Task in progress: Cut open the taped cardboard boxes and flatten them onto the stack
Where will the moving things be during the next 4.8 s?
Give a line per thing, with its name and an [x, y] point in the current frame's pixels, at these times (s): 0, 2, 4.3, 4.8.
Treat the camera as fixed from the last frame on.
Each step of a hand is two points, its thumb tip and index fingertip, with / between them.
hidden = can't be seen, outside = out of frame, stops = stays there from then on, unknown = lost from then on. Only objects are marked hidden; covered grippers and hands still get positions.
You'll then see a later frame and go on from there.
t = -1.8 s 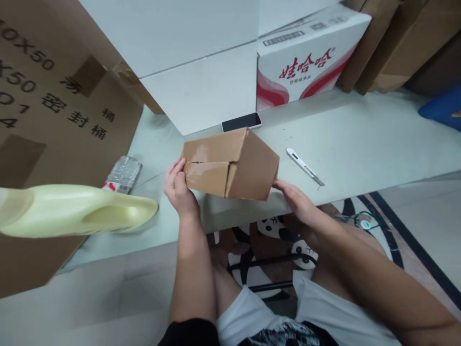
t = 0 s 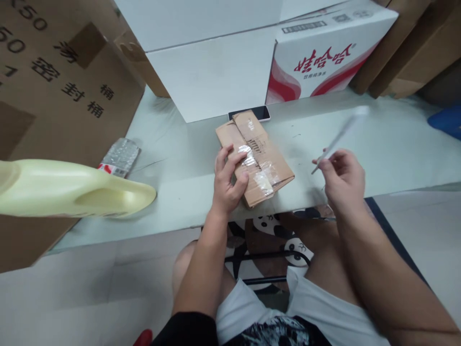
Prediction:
small brown cardboard box with clear tape: [254, 159] [254, 155] [239, 183] [228, 157]
white utility knife: [341, 137] [354, 212] hidden hidden
right hand: [317, 160]/[319, 155] [323, 185]/[310, 190] [307, 157]/[289, 158] [304, 159]/[295, 153]

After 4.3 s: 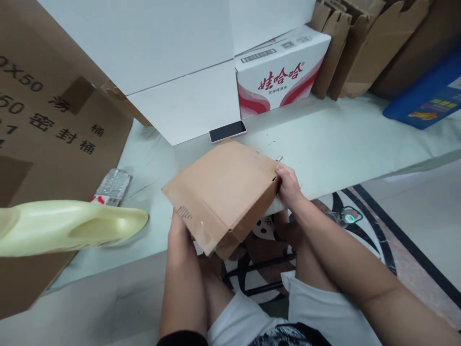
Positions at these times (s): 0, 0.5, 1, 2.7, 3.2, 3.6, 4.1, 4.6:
small brown cardboard box with clear tape: [223, 195] [208, 174] hidden hidden [371, 40] [375, 54] stops
brown cardboard box with tape patch: hidden hidden hidden hidden hidden hidden [91, 114] [121, 112]

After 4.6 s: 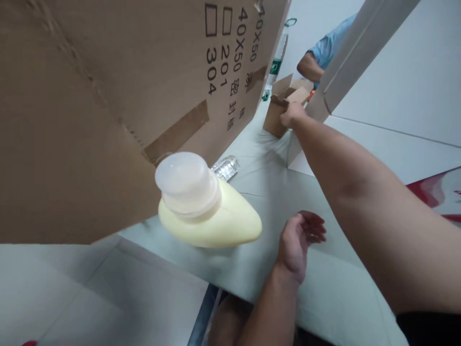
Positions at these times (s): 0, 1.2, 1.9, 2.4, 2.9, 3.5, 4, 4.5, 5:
brown cardboard box with tape patch: [283, 109] outside outside outside outside outside outside outside outside
left hand: [303, 217]/[321, 227] [367, 264]/[365, 247] [366, 252]/[374, 244] [336, 241]/[339, 239] [359, 256]/[369, 270] [344, 244]/[333, 237] [375, 256]/[367, 253] [387, 299]/[363, 275] outside/[444, 317]
right hand: [277, 111]/[281, 114] outside outside outside outside outside/[451, 294] outside/[450, 284] outside [432, 309]/[408, 293]

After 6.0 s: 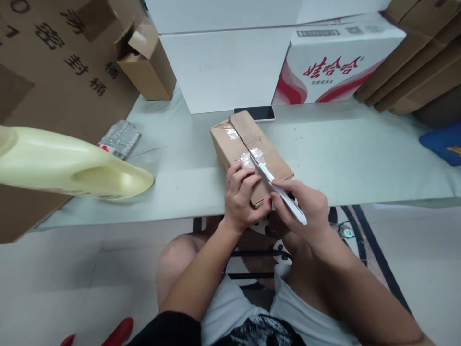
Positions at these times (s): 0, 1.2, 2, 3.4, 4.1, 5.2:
brown cardboard box with tape patch: [250, 157] [221, 145] [263, 146] [232, 157] outside outside
white utility knife: [279, 190] [287, 162] [285, 166] stops
left hand: [268, 195]/[263, 180] [201, 164]/[216, 145] [236, 173]/[233, 169] [177, 154]/[187, 150] [190, 146]/[202, 142] [233, 129]/[243, 129]
right hand: [274, 194]/[269, 188] [290, 183]/[287, 159] [276, 183]/[280, 166] [316, 160]/[312, 152] outside outside

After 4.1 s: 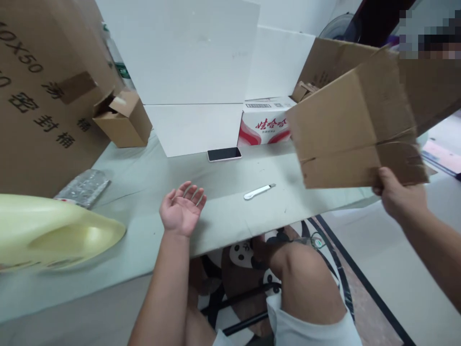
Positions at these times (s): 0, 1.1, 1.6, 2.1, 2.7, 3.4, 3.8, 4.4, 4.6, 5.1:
brown cardboard box with tape patch: [354, 125] [321, 102] [326, 115] [326, 115] hidden hidden hidden hidden hidden hidden
small brown taped cardboard box: [123, 119] [123, 119] [123, 119] [123, 119] [116, 129] [210, 193] [232, 199] [245, 191] [246, 196] [250, 199]
left hand: [175, 190]/[186, 185] [212, 172]/[220, 170] [207, 171]/[216, 168] [182, 183]/[194, 176] [135, 201]/[157, 200] [140, 221]/[147, 213] [181, 192]/[198, 187] [214, 185]/[209, 179] [219, 185]/[204, 173] [231, 187]/[224, 181]
right hand: [369, 167]/[375, 169] [337, 111]/[342, 106] [310, 114]/[312, 110] [270, 132]/[263, 134] [122, 148]/[113, 132] [222, 196]/[212, 178] [257, 204]/[244, 203] [267, 201]/[269, 180] [278, 199]/[270, 186] [280, 199]/[270, 187]

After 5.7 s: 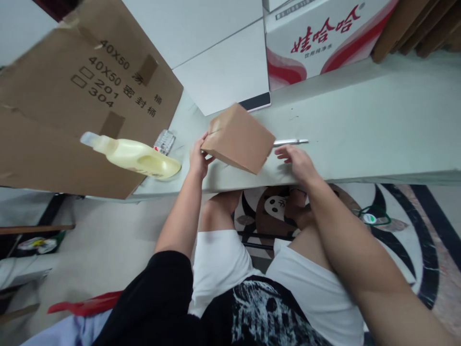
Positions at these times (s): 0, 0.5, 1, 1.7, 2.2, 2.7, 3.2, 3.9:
small brown taped cardboard box: [238, 138] [240, 139] [238, 149] [252, 152] stops
white utility knife: [290, 142] [290, 142] [290, 142] [283, 143] [347, 126] [300, 149] [297, 149] [344, 132]
left hand: [203, 137]/[209, 136] [222, 160]/[245, 173] [216, 138]/[215, 132] [241, 123]/[242, 111] [239, 124]/[242, 111] [238, 131]/[246, 114] stops
right hand: [284, 146]/[273, 150] [266, 164]/[262, 141] [266, 157]/[260, 149] [289, 147]/[285, 148] [284, 141]/[292, 130] [260, 155]/[259, 150] [259, 159]/[256, 152] [284, 151]/[285, 134]

